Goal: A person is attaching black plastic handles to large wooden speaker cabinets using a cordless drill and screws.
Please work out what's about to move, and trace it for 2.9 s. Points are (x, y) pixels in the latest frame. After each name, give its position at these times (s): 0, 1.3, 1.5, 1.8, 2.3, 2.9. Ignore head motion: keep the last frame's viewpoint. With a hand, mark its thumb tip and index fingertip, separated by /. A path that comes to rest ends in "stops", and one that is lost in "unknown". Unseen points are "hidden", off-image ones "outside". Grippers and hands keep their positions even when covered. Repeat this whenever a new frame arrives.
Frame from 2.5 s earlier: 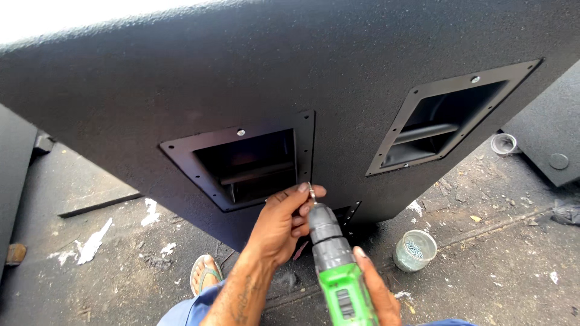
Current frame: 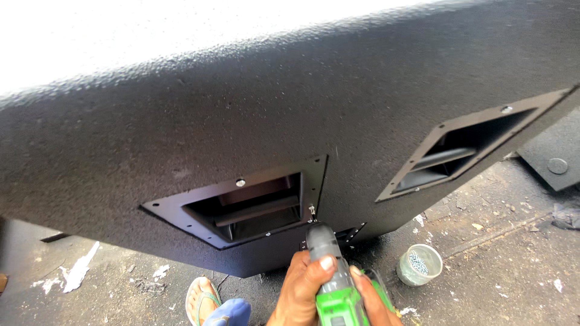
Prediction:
green cordless drill: (335, 288) outside outside outside (356, 305) (352, 295)
small silver screw: hidden (301, 253) (303, 254) (309, 253) (319, 197) (313, 189)
left hand: (333, 261)/(328, 282) (290, 237)/(295, 224) (293, 236)/(300, 223) (299, 234)/(307, 224) (314, 203)/(336, 199) (308, 204)/(337, 198)
right hand: (349, 295)/(351, 277) (368, 317)/(364, 316) outside/(372, 308) outside/(376, 308) outside/(384, 286) (351, 321)/(377, 275)

